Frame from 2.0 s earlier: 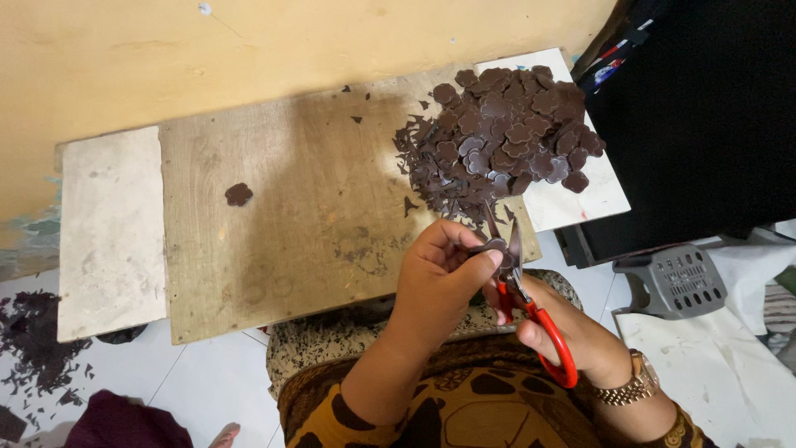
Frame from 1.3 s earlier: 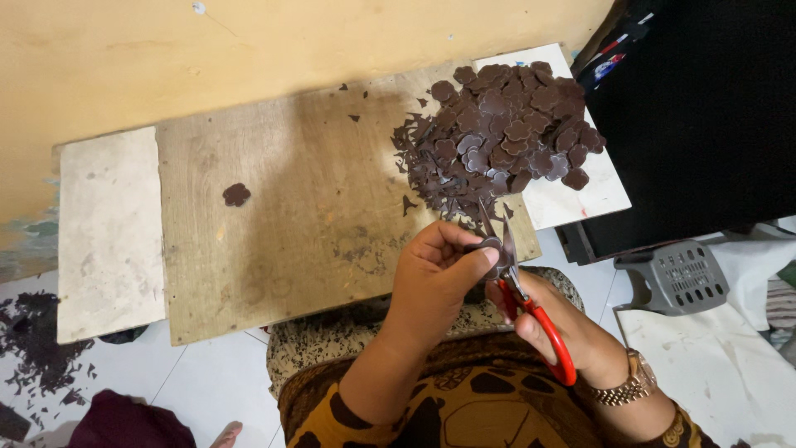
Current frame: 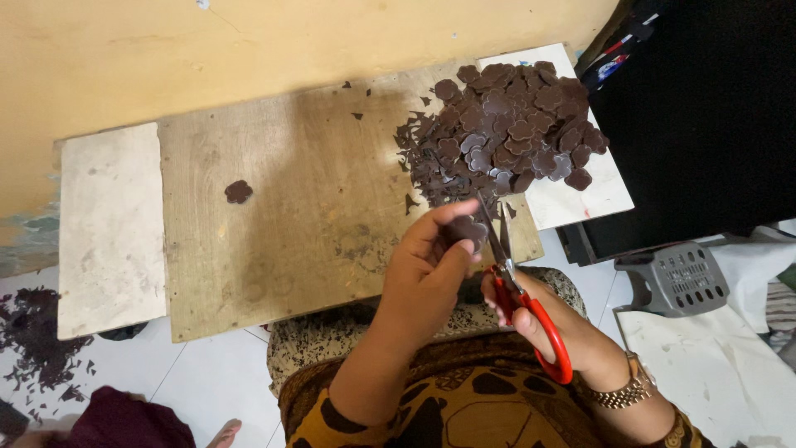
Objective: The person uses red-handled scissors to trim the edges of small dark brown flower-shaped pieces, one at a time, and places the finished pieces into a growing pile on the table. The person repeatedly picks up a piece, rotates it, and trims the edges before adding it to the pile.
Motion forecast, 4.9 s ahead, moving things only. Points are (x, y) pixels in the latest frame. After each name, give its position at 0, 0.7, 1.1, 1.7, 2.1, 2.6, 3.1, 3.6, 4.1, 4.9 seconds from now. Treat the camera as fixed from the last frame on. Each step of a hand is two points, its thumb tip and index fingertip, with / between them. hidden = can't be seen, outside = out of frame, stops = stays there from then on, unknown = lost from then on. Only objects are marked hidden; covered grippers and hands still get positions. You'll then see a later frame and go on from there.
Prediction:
dark brown flower-shaped piece: (466, 233) (477, 233) (475, 232) (487, 234) stops
left hand: (469, 245)/(476, 207) (472, 244)/(468, 242) (470, 239)/(474, 231) (470, 246)/(475, 225) (469, 248)/(464, 237) (468, 249)/(467, 240) (475, 246)/(471, 236) (475, 243)/(460, 244) (470, 241)/(455, 246) (471, 240)/(453, 243)
right hand: (525, 310)/(484, 301) (531, 317)/(473, 278) (522, 321)/(486, 306) (519, 326)/(499, 320) (524, 329)/(493, 322) (526, 331)/(494, 321) (528, 327)/(505, 327) (524, 326)/(510, 325) (527, 326)/(513, 325) (523, 324)/(517, 325)

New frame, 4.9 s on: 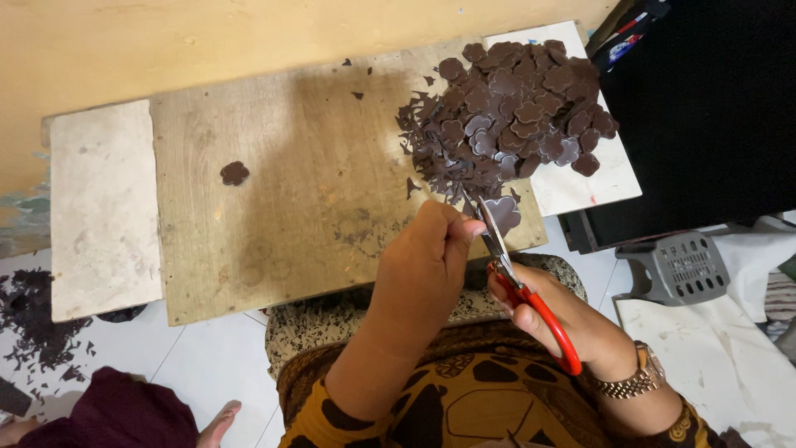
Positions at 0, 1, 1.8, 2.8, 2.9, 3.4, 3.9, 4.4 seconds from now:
red-handled scissors: (506, 268) (589, 194) (595, 170) (608, 196) (610, 194) (603, 178) (620, 213) (530, 244)
dark brown flower-shaped piece: (498, 217) (483, 203) (480, 206) (473, 219) (474, 220) (477, 225) (482, 225) (472, 206)
left hand: (475, 225)/(457, 228) (467, 222)/(458, 214) (471, 215)/(478, 214) (474, 229)/(478, 225) (473, 229)/(482, 225) (477, 227)/(486, 226) (482, 228)/(491, 227) (472, 224)/(451, 170)
right hand: (526, 313)/(519, 313) (496, 230)/(521, 225) (506, 224)/(531, 218) (503, 229)/(534, 227) (506, 230)/(537, 223) (535, 205)/(539, 221) (518, 244)/(548, 235) (500, 291)/(502, 280)

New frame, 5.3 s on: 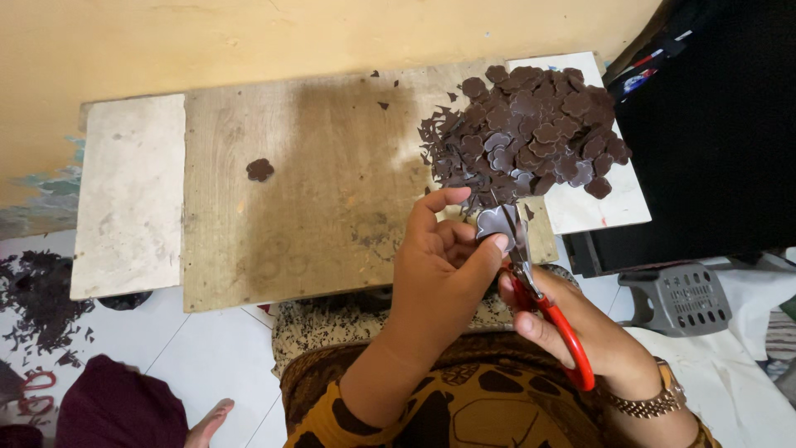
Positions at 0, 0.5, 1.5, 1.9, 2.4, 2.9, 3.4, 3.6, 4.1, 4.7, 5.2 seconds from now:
red-handled scissors: (526, 276) (522, 276) (519, 274) (536, 262) (604, 208) (610, 235) (604, 240) (608, 231) (536, 265) (516, 276) (516, 275)
dark brown flower-shaped piece: (496, 225) (492, 223) (488, 224) (488, 219) (499, 231) (501, 237) (504, 239) (499, 236) (487, 230) stops
left hand: (499, 243)/(467, 196) (495, 242)/(468, 199) (492, 240)/(467, 203) (488, 236)/(470, 198) (497, 246)/(485, 213) (496, 251)/(490, 228) (500, 251)/(503, 240) (496, 248)/(494, 240) (492, 236)/(489, 227) (490, 234)/(480, 232) (496, 233)/(487, 235)
right hand: (520, 319)/(506, 300) (533, 308)/(520, 316) (529, 300)/(515, 313) (520, 292)/(502, 297) (523, 249)/(551, 244) (522, 264)/(551, 251) (527, 261)/(545, 251) (532, 249)/(553, 243) (496, 306)/(506, 294) (497, 314)/(491, 299) (495, 307)/(492, 299)

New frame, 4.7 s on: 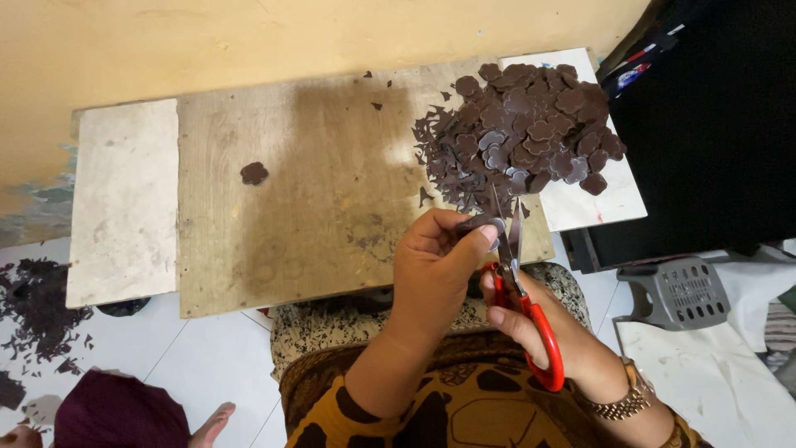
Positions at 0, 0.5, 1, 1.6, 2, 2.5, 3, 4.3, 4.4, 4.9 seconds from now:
right hand: (494, 313)/(488, 299) (492, 306)/(489, 298) (496, 300)/(483, 299) (502, 294)/(498, 312) (502, 294)/(501, 313) (502, 293)/(504, 315) (496, 294)/(503, 314) (512, 293)/(506, 314) stops

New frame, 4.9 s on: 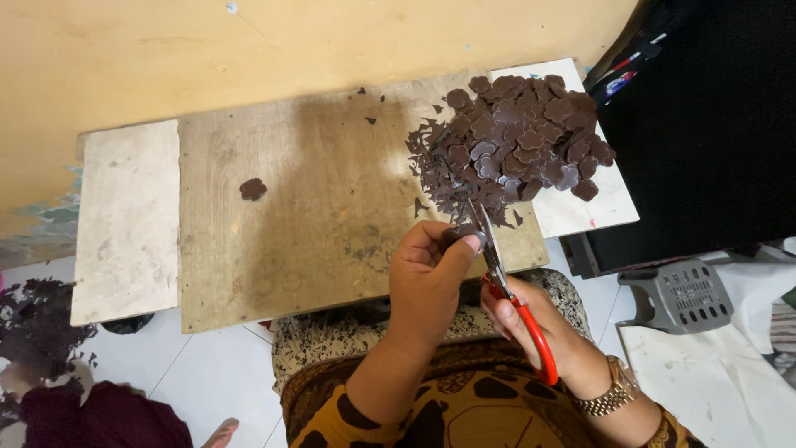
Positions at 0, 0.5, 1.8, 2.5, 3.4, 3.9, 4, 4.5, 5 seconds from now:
red-handled scissors: (499, 277) (497, 279) (500, 275) (499, 275) (520, 265) (572, 237) (571, 234) (589, 234) (593, 227)
dark brown flower-shaped piece: (464, 236) (459, 233) (464, 226) (462, 225) (466, 231) (480, 251) (481, 250) (490, 241) (492, 249)
left hand: (472, 240)/(465, 240) (467, 240)/(458, 228) (457, 230)/(457, 213) (467, 236)/(458, 210) (471, 243)/(465, 224) (484, 267)/(493, 242) (485, 268)/(489, 240) (483, 259)/(474, 234) (492, 260)/(480, 249)
right hand: (503, 299)/(501, 320) (502, 301)/(502, 323) (506, 296)/(502, 320) (505, 299)/(501, 321) (523, 290)/(505, 311) (506, 263)/(524, 262) (501, 262)/(524, 264) (514, 258)/(538, 258) (514, 257)/(539, 251)

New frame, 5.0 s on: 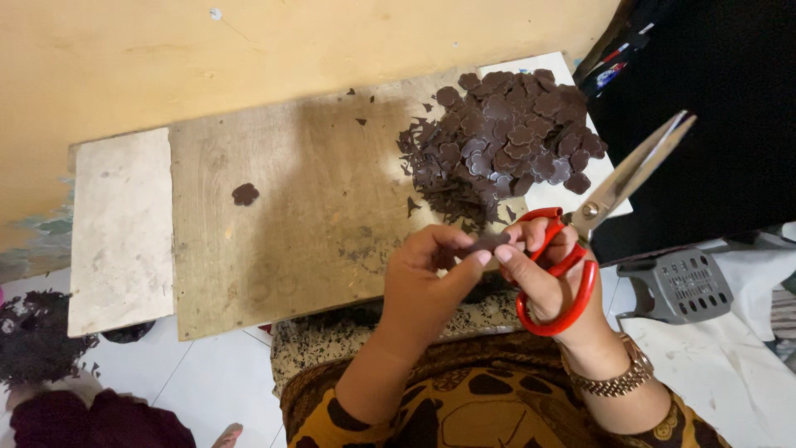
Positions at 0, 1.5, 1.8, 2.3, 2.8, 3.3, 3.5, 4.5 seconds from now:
red-handled scissors: (583, 220) (601, 227) (612, 215) (598, 223) (592, 223) (608, 222) (598, 222) (495, 287)
dark brown flower-shaped piece: (484, 245) (490, 259) (483, 264) (489, 254) (487, 251) (496, 241) (493, 249) (470, 229)
left hand: (484, 257)/(472, 246) (471, 262)/(468, 250) (477, 278)/(483, 283) (486, 264)/(483, 244) (478, 259)/(486, 242) (451, 254)/(473, 231) (472, 252)/(484, 248) (465, 243)/(465, 235)
right hand: (506, 253)/(532, 246) (521, 252)/(547, 257) (540, 246)/(547, 247) (531, 261)/(544, 256) (516, 260)/(539, 254) (525, 248)/(551, 249) (521, 255)/(543, 252) (470, 339)/(469, 317)

